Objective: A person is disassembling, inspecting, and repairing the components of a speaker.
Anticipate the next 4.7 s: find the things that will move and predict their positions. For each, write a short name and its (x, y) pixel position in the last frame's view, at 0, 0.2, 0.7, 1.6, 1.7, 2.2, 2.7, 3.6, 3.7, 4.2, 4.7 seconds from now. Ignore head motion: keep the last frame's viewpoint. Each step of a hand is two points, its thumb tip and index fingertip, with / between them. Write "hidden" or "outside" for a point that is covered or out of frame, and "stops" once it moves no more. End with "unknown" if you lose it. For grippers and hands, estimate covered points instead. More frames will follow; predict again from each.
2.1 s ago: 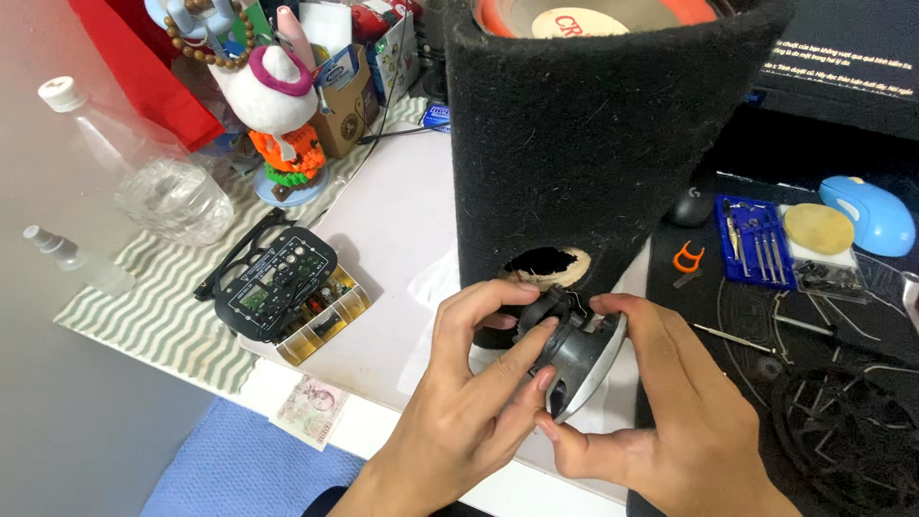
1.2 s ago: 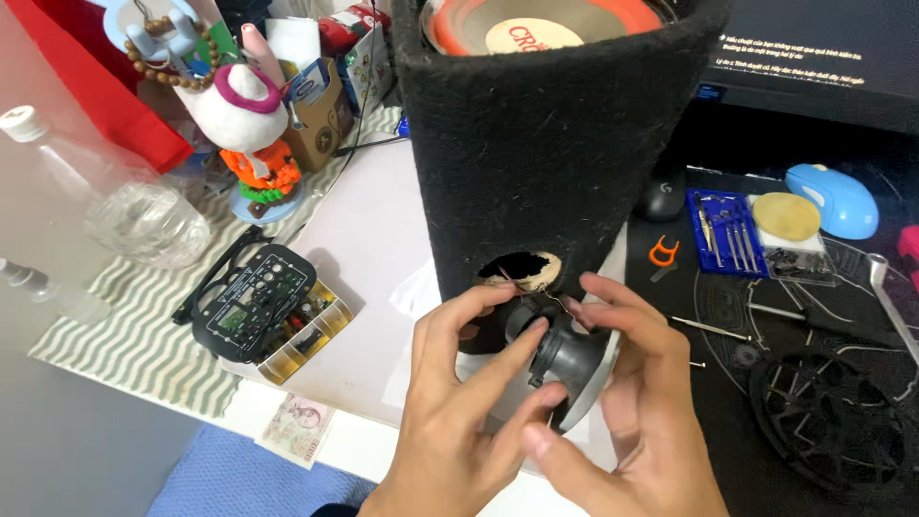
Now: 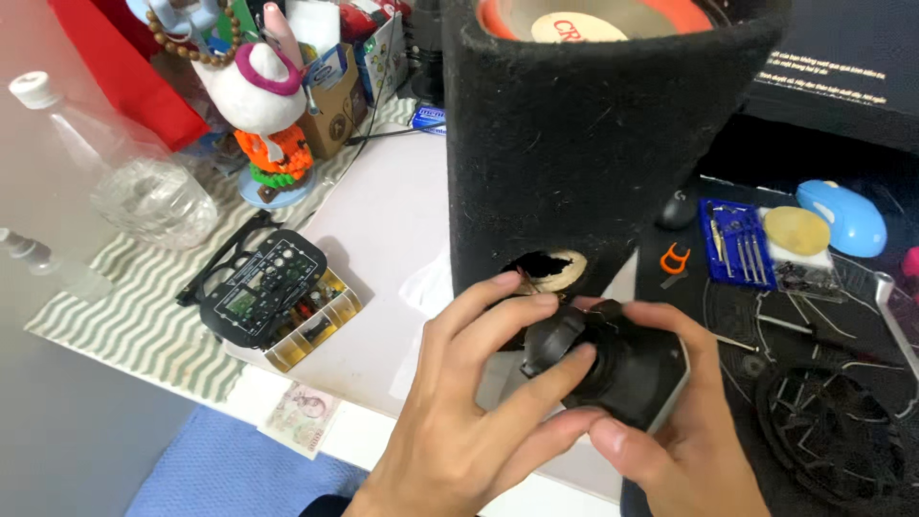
black and silver horn tweeter: (610, 363) (605, 354) (599, 353) (599, 350) (599, 353) (602, 349) (597, 351) (603, 360) (604, 366) (562, 365) (552, 375)
left hand: (589, 413)/(584, 354) (566, 396)/(504, 356) (556, 376)/(487, 282) (538, 365)/(496, 291) (536, 361)/(495, 290) (538, 372)/(499, 293) (526, 363)/(509, 298) (548, 374)/(511, 297) (567, 387)/(521, 303) (506, 338)/(501, 333) (520, 358)/(592, 361)
right hand: (600, 428)/(627, 312) (610, 402)/(620, 286) (615, 401)/(611, 278) (609, 410)/(612, 286) (613, 409)/(612, 285) (603, 411)/(619, 285) (598, 426)/(625, 301) (642, 388)/(613, 298) (637, 312)/(590, 284) (649, 361)/(594, 357) (562, 419)/(585, 352)

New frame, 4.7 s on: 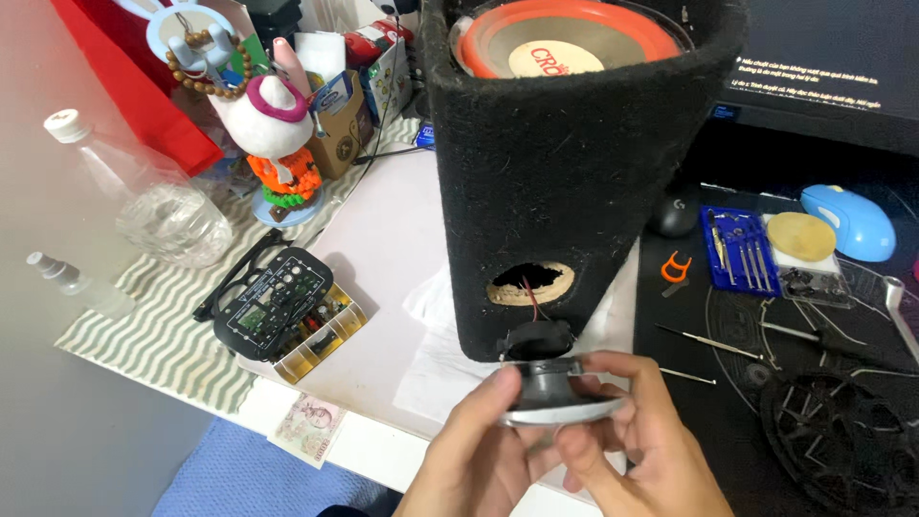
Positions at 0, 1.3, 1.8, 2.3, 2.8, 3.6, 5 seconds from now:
black and silver horn tweeter: (551, 388) (542, 397) (539, 409) (525, 408) (521, 421) (519, 408) (531, 409)
thin silver precision screwdriver: (688, 376) (626, 444) (645, 433) (579, 418) (571, 424) (569, 412) (712, 381)
left hand: (515, 372)/(589, 374) (581, 423)/(562, 368) (531, 411)/(592, 409) (499, 402)/(570, 410) (508, 423)/(582, 416) (506, 405)/(566, 400) (554, 421)/(563, 395)
right hand: (563, 431)/(587, 364) (655, 449)/(646, 451) (683, 459)/(663, 434) (625, 455)/(595, 405) (585, 491)/(591, 430) (604, 442)/(583, 401) (704, 384)/(703, 377)

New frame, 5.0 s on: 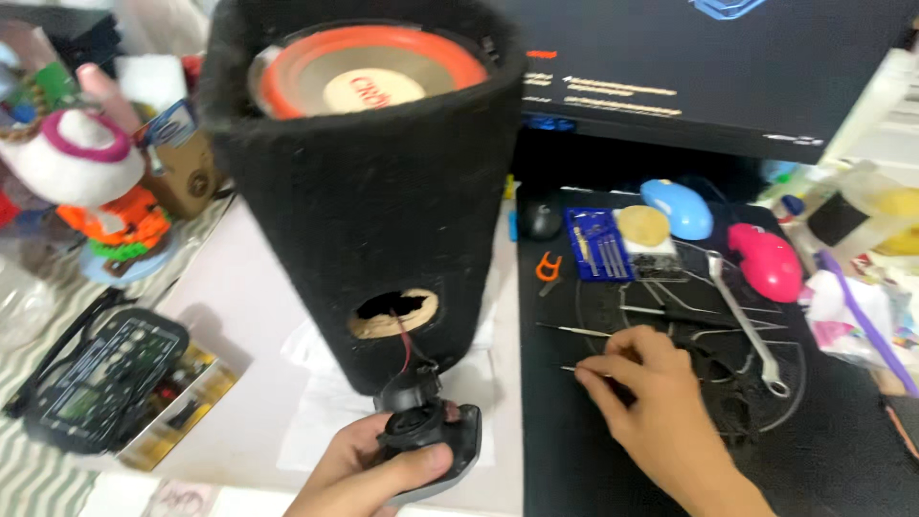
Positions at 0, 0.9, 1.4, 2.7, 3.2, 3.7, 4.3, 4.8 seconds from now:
black and silver horn tweeter: (427, 438) (383, 422) (403, 422) (410, 438) (407, 441) (407, 435) (406, 428) (412, 437)
thin silver precision screwdriver: (602, 256) hidden hidden hidden hidden hidden (450, 451) (478, 450)
left hand: (449, 446)/(459, 414) (358, 431)/(412, 402) (376, 431)/(431, 405) (396, 441)/(425, 425) (392, 441)/(431, 425) (392, 435)/(425, 424) (389, 428)/(425, 410) (389, 439)/(438, 420)
right hand: (582, 376)/(580, 369) (600, 248)/(615, 254) (620, 236)/(638, 263) (445, 483)/(423, 431) (440, 481)/(423, 435) (438, 482)/(423, 436) (487, 450)/(448, 428) (479, 457)/(452, 439)

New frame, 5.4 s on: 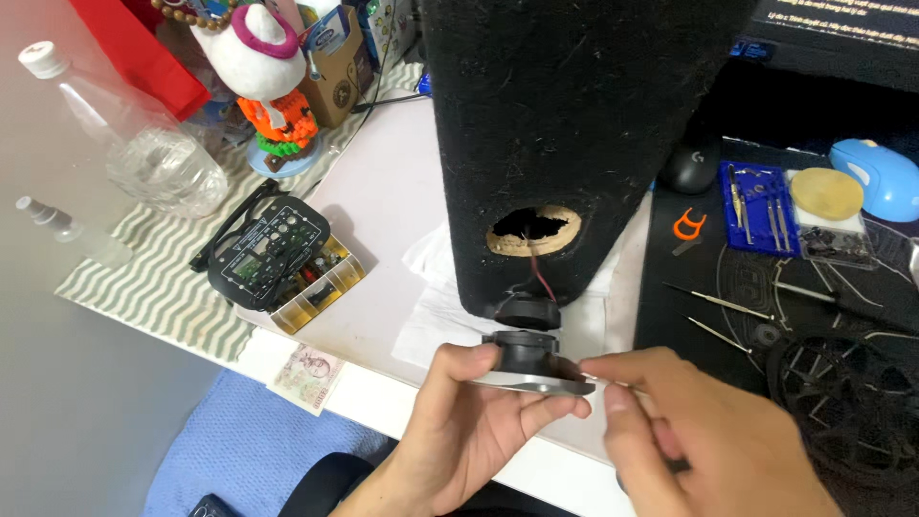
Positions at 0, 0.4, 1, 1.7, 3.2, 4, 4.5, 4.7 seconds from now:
black and silver horn tweeter: (527, 359) (513, 359) (509, 356) (516, 343) (534, 354) (526, 351) (513, 363) (513, 363)
thin silver precision screwdriver: (609, 383) (555, 371) (546, 359) (580, 362) hidden (669, 382) (589, 380) (566, 369)
left hand: (497, 347)/(566, 349) (482, 355)/(547, 343) (486, 352)/(521, 341) (493, 339)/(547, 324) (555, 375)/(559, 377) (500, 375)/(554, 348) (486, 353)/(535, 353) (485, 349)/(539, 357)
right hand: (619, 402)/(586, 372) (584, 417)/(565, 372) (577, 406)/(556, 363) (619, 394)/(593, 361) (596, 408)/(582, 363) (662, 399)/(649, 372) (612, 399)/(579, 362) (605, 412)/(577, 366)

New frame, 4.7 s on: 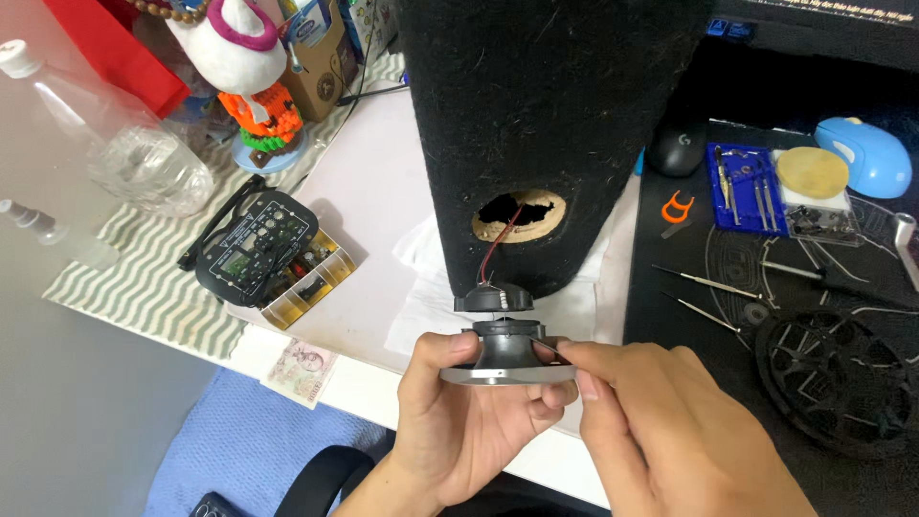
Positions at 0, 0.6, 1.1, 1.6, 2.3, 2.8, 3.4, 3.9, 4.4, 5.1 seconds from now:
black and silver horn tweeter: (505, 349) (509, 345) (516, 350) (488, 344) (501, 356) (582, 327) (622, 334) (609, 319) (603, 309) (604, 306)
thin silver precision screwdriver: (557, 352) (556, 347) (568, 353) (609, 356) (646, 342) hidden hidden (772, 424) stops
left hand: (477, 336)/(531, 341) (482, 332)/(520, 333) (490, 333)/(528, 328) (454, 321)/(495, 378) (464, 336)/(518, 350) (599, 346)/(589, 279) (640, 362)/(625, 293) (613, 352)/(581, 267) (623, 315)/(622, 281) (583, 309)/(603, 274)
right hand: (597, 393)/(568, 349) (588, 383)/(566, 344) (595, 381)/(578, 345) (637, 370)/(617, 362) (663, 349)/(650, 337) (725, 387)/(673, 295) (672, 281)/(596, 282) (677, 287)/(619, 237) (669, 276)/(600, 247) (656, 265)/(589, 237)

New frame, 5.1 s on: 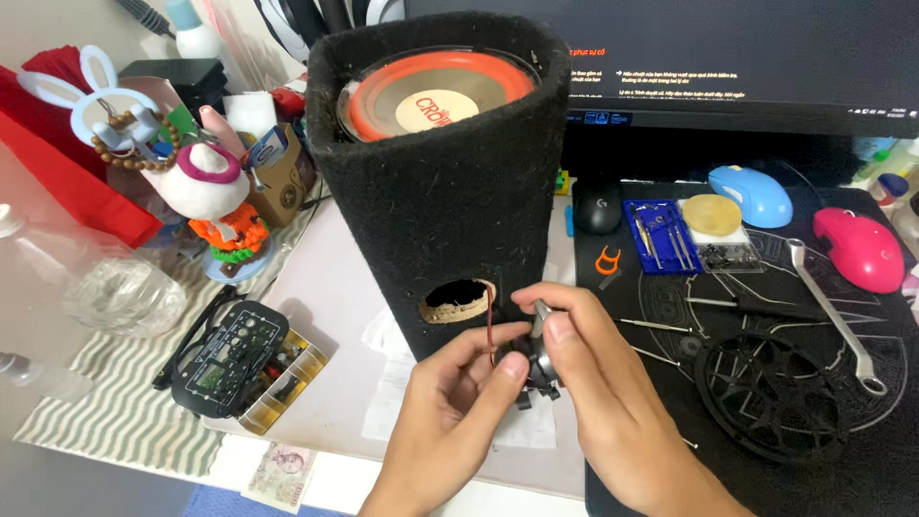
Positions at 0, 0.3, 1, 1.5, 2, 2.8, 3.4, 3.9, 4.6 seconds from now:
black and silver horn tweeter: (536, 359) (532, 352) (528, 363) (536, 380) (528, 373) (517, 364) (518, 362) (528, 361) (519, 362)
left hand: (520, 364)/(535, 331) (507, 373)/(512, 325) (526, 406)/(504, 334) (491, 410)/(490, 371) (514, 396)/(488, 378) (501, 378)/(503, 332) (508, 386)/(500, 335) (496, 384)/(499, 323) (484, 368)/(486, 316)
right hand: (561, 321)/(516, 302) (575, 327)/(531, 294) (526, 396)/(513, 301) (483, 452)/(497, 302) (495, 435)/(490, 302) (487, 453)/(520, 308) (487, 466)/(524, 314) (529, 363)/(534, 360) (535, 428)/(509, 363)

